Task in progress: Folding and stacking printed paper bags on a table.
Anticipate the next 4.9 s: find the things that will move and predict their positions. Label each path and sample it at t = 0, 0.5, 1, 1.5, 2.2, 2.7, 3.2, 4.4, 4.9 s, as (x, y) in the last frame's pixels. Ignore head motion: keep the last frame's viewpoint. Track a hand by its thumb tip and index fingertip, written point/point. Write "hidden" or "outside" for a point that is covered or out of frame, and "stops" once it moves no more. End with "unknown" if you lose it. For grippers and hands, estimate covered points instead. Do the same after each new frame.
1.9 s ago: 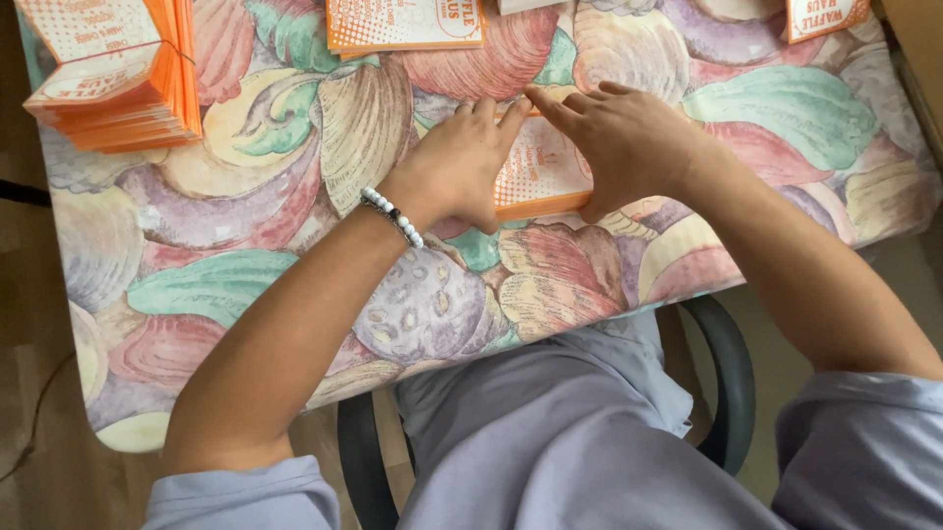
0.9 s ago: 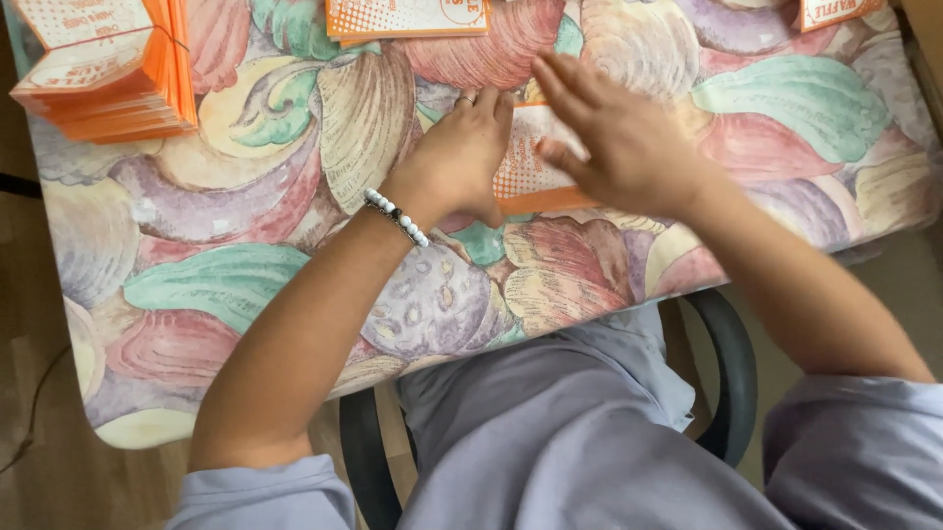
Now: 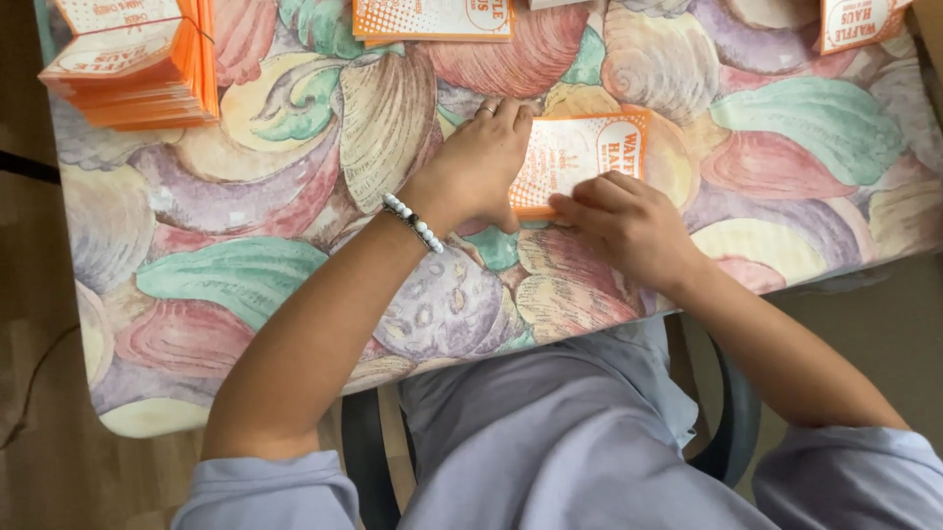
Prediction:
left hand: (512, 234)/(533, 111) (510, 236)/(531, 113) (605, 194)/(588, 81) (563, 184)/(550, 120) (559, 188)/(531, 110) (560, 188)/(531, 110) (553, 185)/(530, 130) (513, 231)/(549, 95) (596, 183)/(563, 104)
right hand: (569, 214)/(550, 199) (553, 214)/(549, 129) (553, 211)/(574, 196) (559, 222)/(547, 141) (609, 226)/(602, 119) (658, 228)/(641, 128) (584, 224)/(575, 119) (591, 230)/(569, 120) (589, 238)/(570, 104)

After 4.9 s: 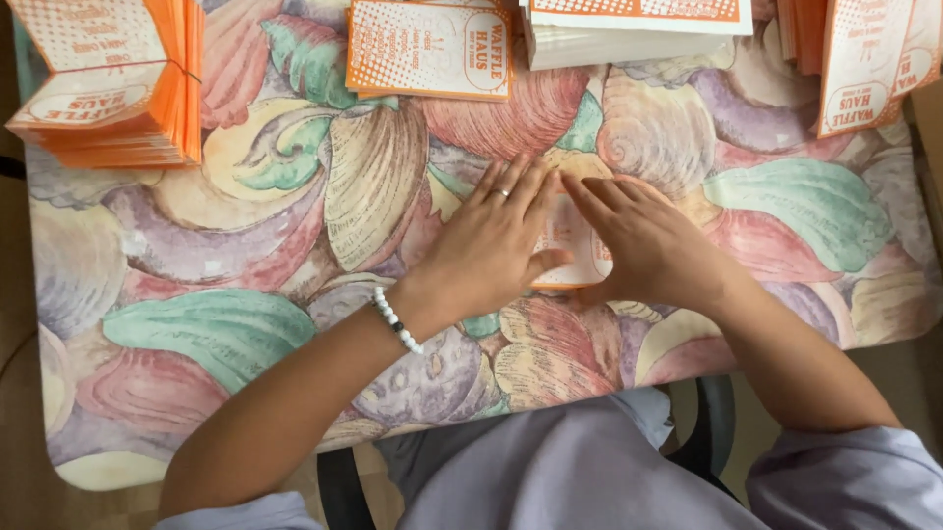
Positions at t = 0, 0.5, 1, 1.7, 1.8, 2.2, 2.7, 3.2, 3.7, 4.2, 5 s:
thick stack of orange-and-white paper bags: (557, 240) (545, 240) (553, 241) (549, 242) (544, 240) (549, 244) (551, 247) (518, 143) (538, 154) (523, 172) (456, 220)
left hand: (579, 272)/(553, 183) (547, 261)/(542, 187) (551, 259)/(543, 183) (550, 255)/(539, 179) (545, 253)/(532, 180) (540, 256)/(533, 183) (538, 257)/(535, 177) (493, 207)/(433, 113) (494, 192)/(489, 192) (529, 222)/(470, 115) (441, 281)/(395, 102)
right hand: (570, 313)/(561, 178) (539, 264)/(548, 191) (555, 283)/(576, 188) (551, 232)/(556, 168) (542, 226)/(541, 177) (540, 216)/(551, 190) (524, 220)/(543, 205) (569, 154)/(575, 96) (584, 190)/(605, 50) (567, 178)/(585, 116) (506, 205)/(512, 169)

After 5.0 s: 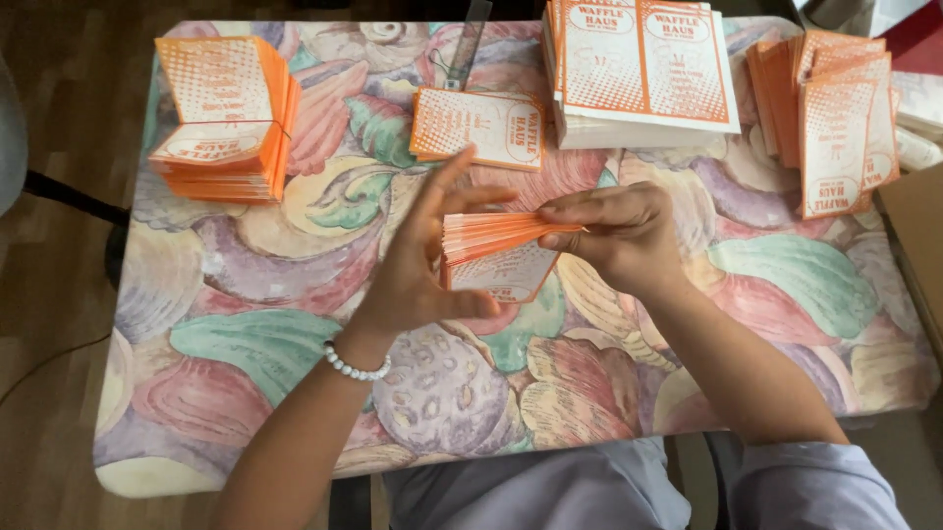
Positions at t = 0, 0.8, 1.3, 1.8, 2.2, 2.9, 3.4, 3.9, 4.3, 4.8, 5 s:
thick stack of orange-and-white paper bags: (504, 250) (489, 269) (492, 255) (551, 244) (517, 228) (542, 188) (552, 194) (575, 196) (553, 201) (552, 205) (549, 211)
green rubber band: hidden hidden (503, 198) (573, 156) (635, 119) (459, 187) (498, 221) hidden hidden hidden hidden
left hand: (495, 293)/(467, 156) (476, 278)/(482, 259) (494, 274)/(484, 231) (543, 243)/(532, 206) (520, 219)/(513, 185) (504, 175)/(511, 177) (551, 206)/(521, 176) (547, 215)/(530, 205) (566, 212)/(527, 183) (517, 237)/(478, 157) (490, 221)/(494, 201)
right hand: (542, 244)/(549, 215) (454, 64)/(442, 74) (517, 223)/(514, 210) (606, 186)/(589, 184) (694, 176)/(675, 86) (488, 231)/(449, 219) (524, 262)/(487, 265) (444, 226)/(437, 221) (572, 227)/(642, 81) (571, 196)/(582, 174) (572, 199)/(582, 178)

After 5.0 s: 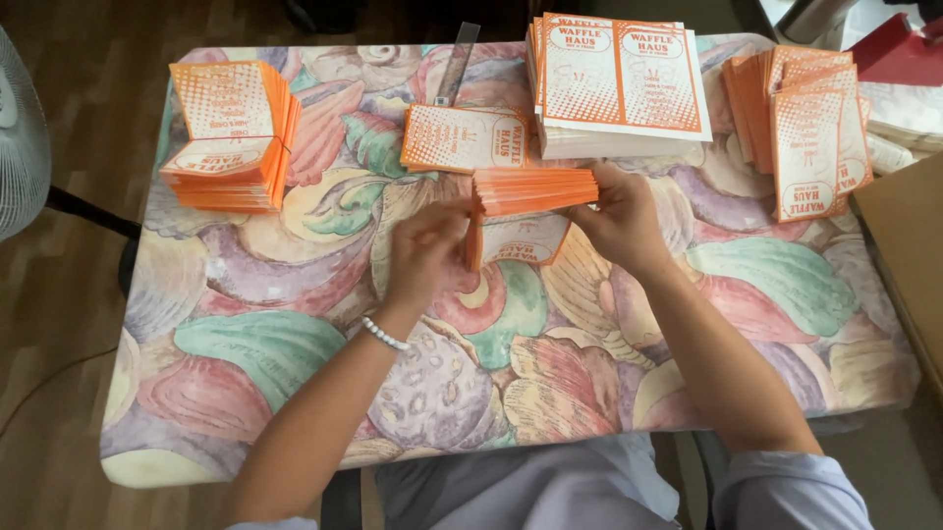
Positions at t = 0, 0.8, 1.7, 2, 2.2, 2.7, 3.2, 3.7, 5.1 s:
thick stack of orange-and-white paper bags: (528, 211) (528, 209) (528, 204) (519, 206) (381, 140) (227, 192) (343, 131) (360, 146) (339, 147)
green rubber band: hidden (528, 216) (517, 221) (514, 221) (444, 212) (241, 188) (346, 123) (379, 142) hidden
thin stack of orange-and-white paper bags: (466, 140) (466, 140) (466, 140) (466, 140) (466, 140) (468, 137) (603, 54) (593, 85) (462, 136)
left hand: (471, 219)/(476, 201) (500, 202)/(491, 186) (488, 234)/(485, 227) (503, 226)/(492, 192) (390, 180)/(373, 155) (231, 200)/(210, 172) (342, 138)/(330, 107) (420, 146)/(317, 85) (404, 154)/(345, 87)
right hand: (549, 198)/(558, 179) (546, 232)/(567, 216) (555, 223)/(563, 215) (542, 226)/(551, 216) (504, 213)/(504, 145) (467, 143)/(473, 114) (601, 39)/(611, 18) (594, 67)/(634, 29) (475, 113)/(466, 55)

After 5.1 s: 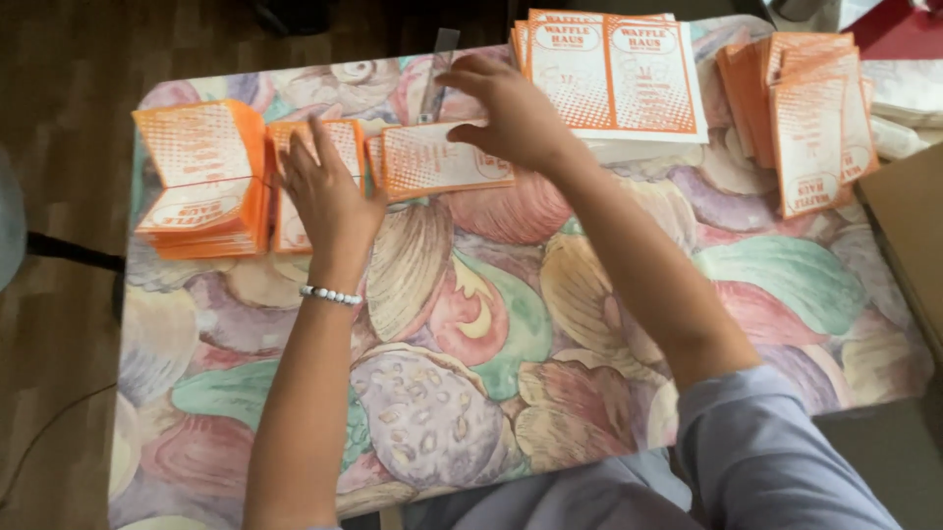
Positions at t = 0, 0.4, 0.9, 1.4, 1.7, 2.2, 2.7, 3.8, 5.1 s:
printed paper bag: hidden (825, 119) (653, 210) (538, 293) (543, 266) (556, 290) (582, 318) stops
printed paper bag: hidden (821, 117) (641, 198) (540, 271) (543, 251) (426, 215) (507, 247) (550, 308) (545, 298)
printed paper bag: hidden hidden (818, 136) (818, 136) (818, 136) (818, 136) (818, 136) hidden (582, 387)
left hand: (386, 180)/(315, 118) (545, 222)/(546, 199) (526, 286)/(517, 219) (487, 252)/(478, 247) (465, 252)/(460, 231) (350, 230)/(338, 213) (428, 246)/(419, 244) (485, 288)/(496, 284) (415, 152)/(399, 127)
right hand: (455, 132)/(441, 73) (766, 176)/(806, 167) (685, 229)/(703, 221) (586, 278)/(625, 172) (590, 244)/(599, 211) (611, 250)/(601, 246) (594, 266)/(601, 197) unknown

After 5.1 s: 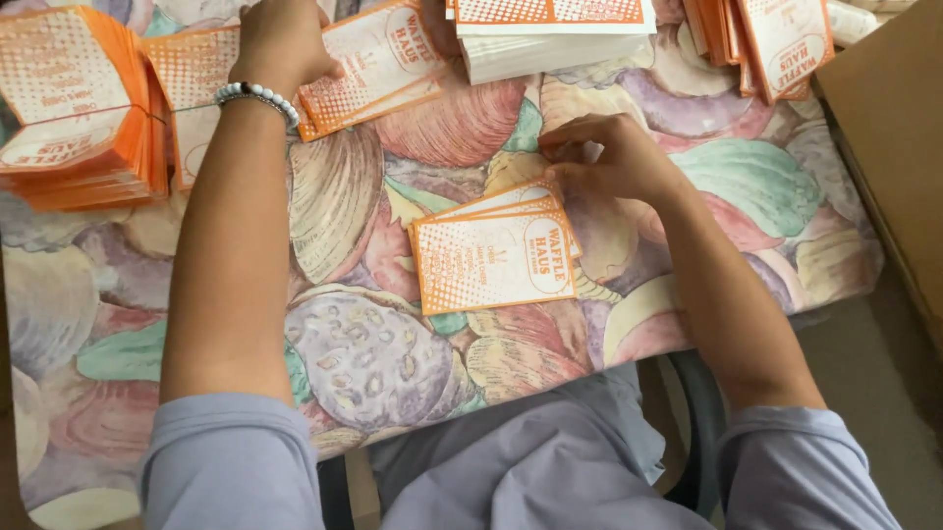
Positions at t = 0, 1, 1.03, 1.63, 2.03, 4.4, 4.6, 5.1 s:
thin stack of orange-and-white paper bags: (368, 66) (499, 255) (498, 258) (498, 258) (498, 258) hidden hidden hidden
printed paper bag: (788, 37) (795, 55) (795, 55) (797, 43) (527, 172) (476, 260) hidden hidden
printed paper bag: hidden hidden hidden hidden hidden (624, 159) (514, 244) (504, 256)
left hand: (342, 81)/(320, 51) (524, 248)/(521, 186) (529, 263)/(528, 197) (532, 278)/(545, 231) (466, 190)/(443, 113) (405, 235)/(439, 244) (363, 204)/(390, 215) (489, 276)/(491, 213)
right hand: (548, 173)/(541, 144) (741, 70)/(841, 32) (740, 72)/(831, 36) (767, 64)/(766, 90) (585, 164)/(609, 151) (676, 134)/(682, 135) (579, 223)/(532, 197) (766, 70)/(777, 86)

